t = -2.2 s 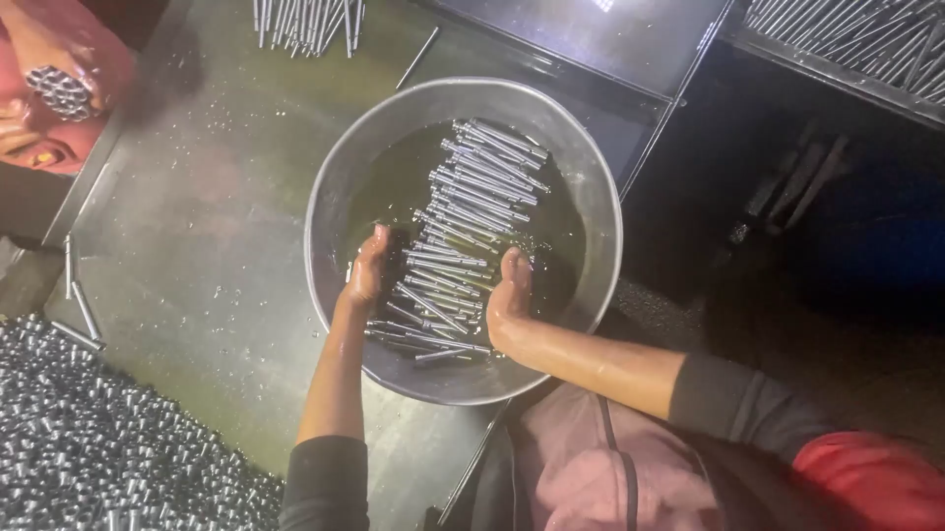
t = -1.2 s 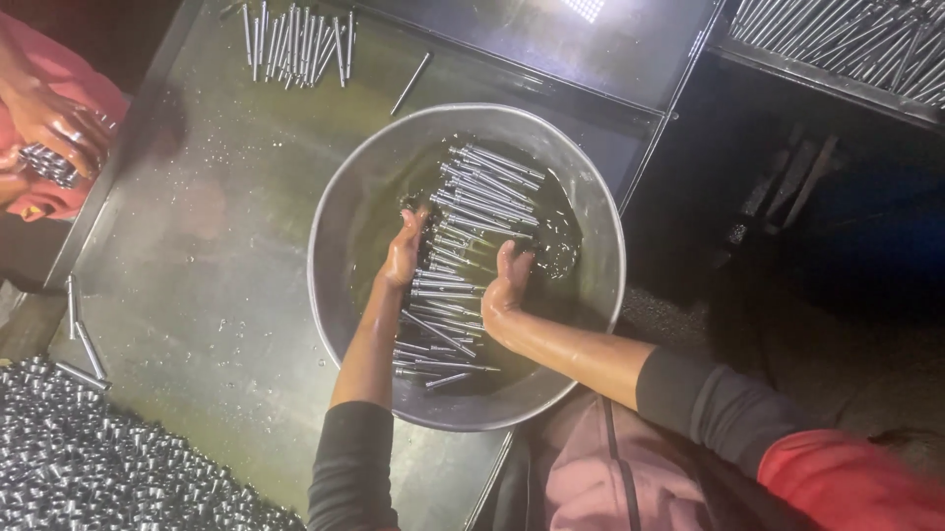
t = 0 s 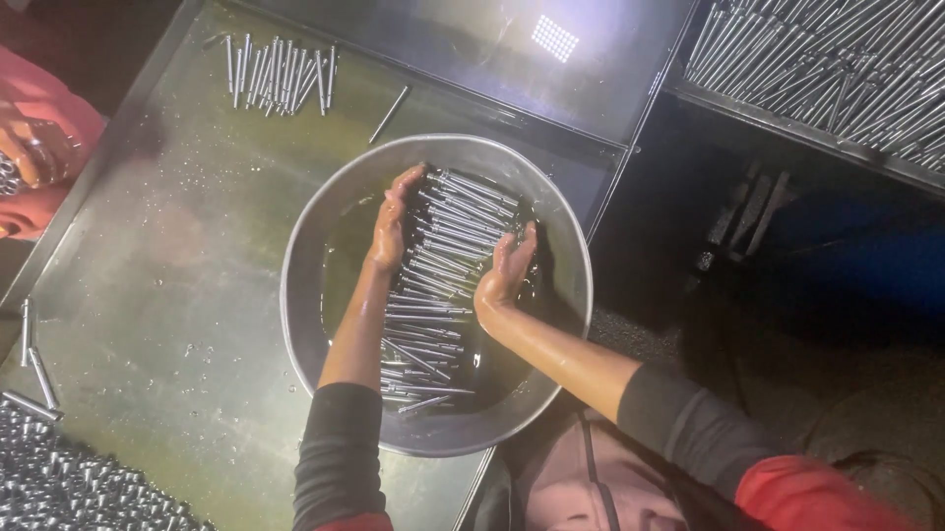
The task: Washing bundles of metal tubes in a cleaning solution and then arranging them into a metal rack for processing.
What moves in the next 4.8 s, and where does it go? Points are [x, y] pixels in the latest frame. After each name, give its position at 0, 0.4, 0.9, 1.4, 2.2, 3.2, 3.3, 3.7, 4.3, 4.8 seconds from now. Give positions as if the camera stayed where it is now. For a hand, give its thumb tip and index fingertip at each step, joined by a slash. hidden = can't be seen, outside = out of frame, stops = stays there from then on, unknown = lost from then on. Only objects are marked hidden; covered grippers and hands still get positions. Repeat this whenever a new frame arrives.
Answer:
bundle of metal tubes: [449, 251] [451, 251] [444, 262] [441, 277] [433, 285] [437, 282] [436, 279] [441, 281] [451, 276] [451, 276]
left hand: [385, 185]/[421, 168] [411, 190]/[444, 169] [376, 289]/[391, 283] [402, 320]/[389, 289] [358, 316]/[372, 324] [381, 334]/[380, 330] [384, 344]/[382, 330] [382, 340]/[377, 327] [373, 311]/[361, 307] [444, 332]/[388, 382]
right hand: [513, 231]/[535, 227] [501, 229]/[522, 214] [479, 310]/[500, 320] [464, 345]/[497, 328] [476, 407]/[476, 370] [471, 352]/[495, 357] [456, 356]/[487, 359] [433, 369]/[475, 360] [493, 327]/[492, 310] [376, 236]/[383, 238]

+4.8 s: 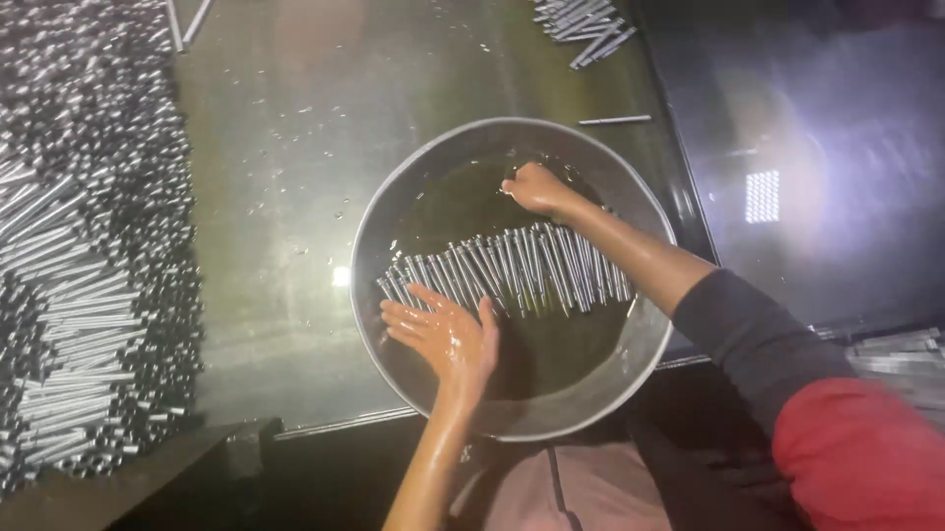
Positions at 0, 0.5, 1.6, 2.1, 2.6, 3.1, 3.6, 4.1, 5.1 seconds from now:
left hand: [486, 300]/[416, 285] [491, 282]/[419, 270] [439, 329]/[426, 314] [485, 295]/[459, 280] [496, 309]/[472, 287] [532, 300]/[522, 293] [546, 315]/[530, 311] [583, 309]/[569, 289] [589, 303]/[575, 293]
right hand: [513, 184]/[513, 189] [446, 247]/[446, 251] [477, 201]/[475, 200] [436, 244]/[442, 259] [477, 180]/[478, 189] [527, 228]/[521, 231] [477, 189]/[472, 202] [562, 210]/[551, 211] [540, 199]/[537, 201]

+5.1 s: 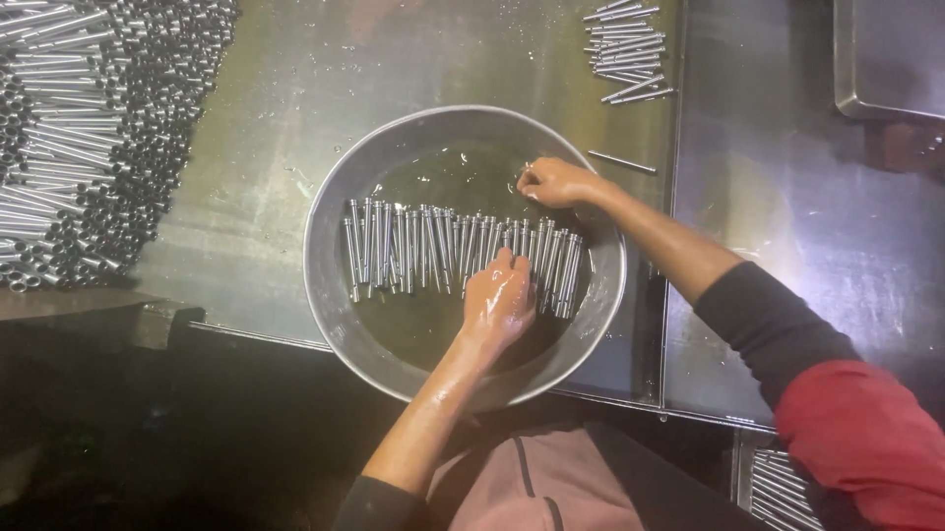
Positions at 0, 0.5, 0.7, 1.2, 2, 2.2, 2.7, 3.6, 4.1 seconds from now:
left hand: [527, 291]/[519, 278] [523, 297]/[524, 268] [526, 295]/[524, 272] [518, 298]/[510, 258] [393, 269]/[374, 237] [392, 284]/[353, 268] [404, 274]/[404, 252] [364, 310]/[367, 314] [366, 315]/[351, 315]
right hand: [524, 192]/[522, 195] [508, 163]/[515, 171] [554, 223]/[559, 238] [481, 170]/[482, 179] [526, 267]/[522, 255] [481, 328]/[484, 337] [443, 245]/[443, 245] [396, 230]/[365, 232] [455, 322]/[447, 322]

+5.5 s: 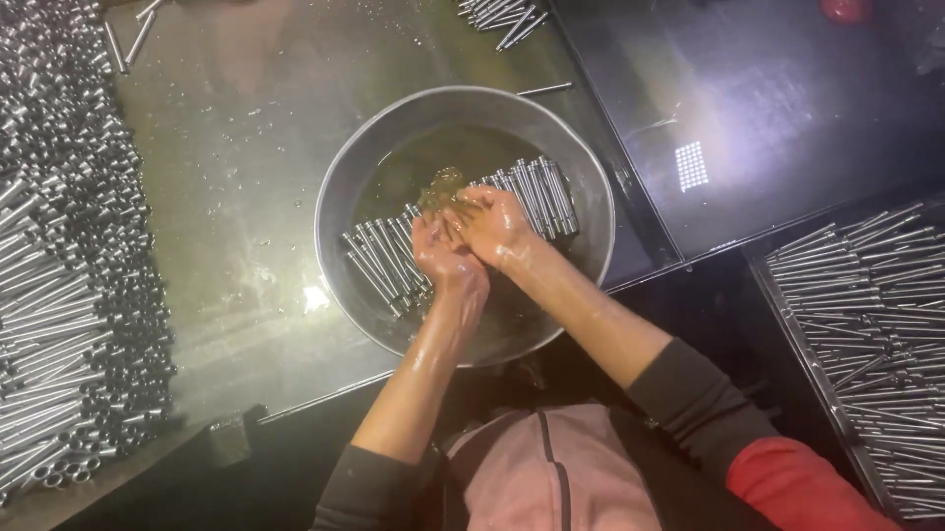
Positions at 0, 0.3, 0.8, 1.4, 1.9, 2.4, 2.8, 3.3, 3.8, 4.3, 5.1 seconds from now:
bundle of metal tubes: [487, 218] [487, 218] [487, 218] [487, 218] [487, 218] [487, 218] [504, 216] [513, 206] [498, 200] [505, 194] [504, 174]
left hand: [435, 223]/[419, 216] [484, 280]/[474, 288] [504, 254]/[508, 259] [515, 288]/[497, 296] [538, 191]/[548, 191] [515, 227]/[487, 210] [493, 209]/[439, 210] [535, 200]/[463, 200] [518, 182]/[452, 190] [517, 186]/[456, 186] [521, 166]/[467, 163]
right hand: [507, 238]/[499, 235] [512, 265]/[512, 271] [548, 213]/[545, 202] [541, 265]/[547, 276] [575, 176]/[565, 178] [572, 192]/[595, 174] [546, 204]/[555, 187] [541, 211]/[548, 196] [514, 201]/[515, 203] [526, 202]/[525, 198] [532, 197]/[524, 174]

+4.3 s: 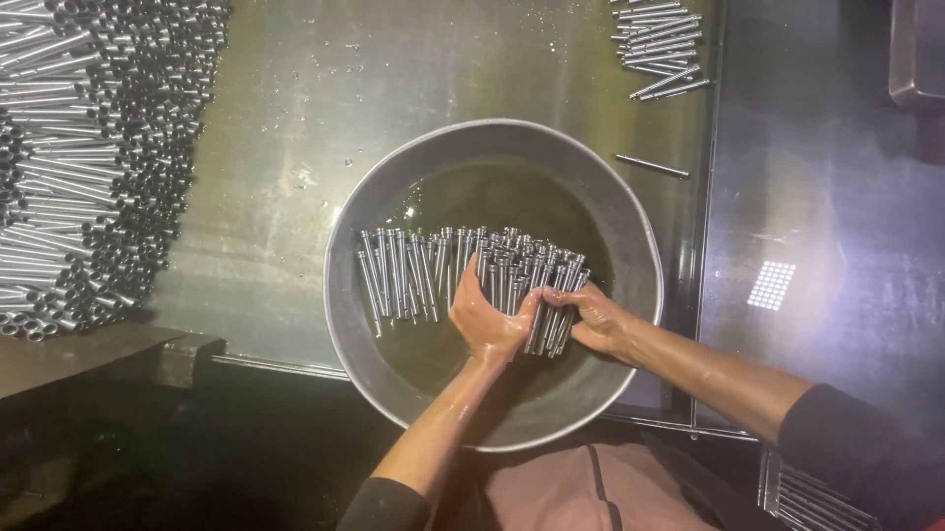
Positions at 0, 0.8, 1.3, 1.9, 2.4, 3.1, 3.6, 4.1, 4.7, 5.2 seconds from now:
bundle of metal tubes: [524, 283] [533, 278] [588, 182] [582, 259] [533, 292] [542, 299] [638, 253] [596, 181] [538, 283] [577, 221]
left hand: [537, 289]/[476, 253] [541, 291]/[488, 253] [603, 349]/[424, 208] [623, 412]/[507, 220] [545, 315]/[442, 253] [577, 352]/[468, 233] [690, 472]/[534, 283] [639, 330]/[487, 159] [542, 295]/[434, 183] [581, 320]/[438, 154]
right hand: [546, 296]/[549, 288] [549, 303]/[556, 271] [631, 195]/[550, 270] [539, 301]/[549, 202] [539, 328]/[610, 275] [561, 299]/[563, 264] [523, 292]/[549, 232] [558, 266]/[612, 185] [544, 297]/[606, 213] [679, 180]/[589, 187]

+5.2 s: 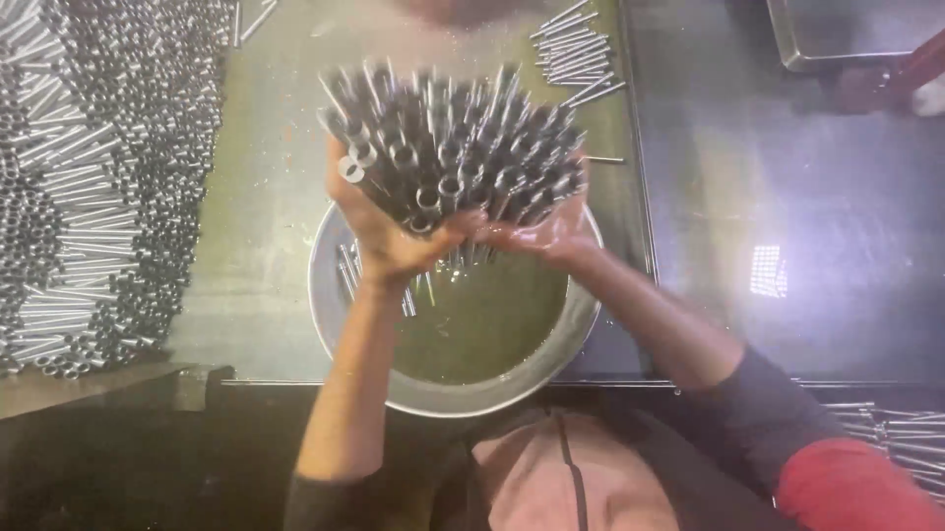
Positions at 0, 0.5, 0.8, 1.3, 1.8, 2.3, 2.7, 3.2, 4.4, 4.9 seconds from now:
bundle of metal tubes: [458, 155] [654, 251] [860, 298] [821, 319] [824, 324] [819, 326] [820, 329] [823, 327] outside outside
left hand: [477, 226]/[346, 116] [592, 336]/[538, 239] [828, 342]/[820, 235] [818, 354]/[805, 272] [827, 369]/[815, 267] [819, 365]/[824, 282] [819, 364]/[820, 289] [817, 364]/[816, 287] outside outside
right hand: [549, 131]/[478, 142] [671, 306]/[728, 207] [828, 346]/[871, 257] [836, 361]/[839, 285] [830, 369]/[848, 293] [796, 369]/[829, 313] [799, 365]/[834, 304] [804, 367]/[832, 298] outside outside

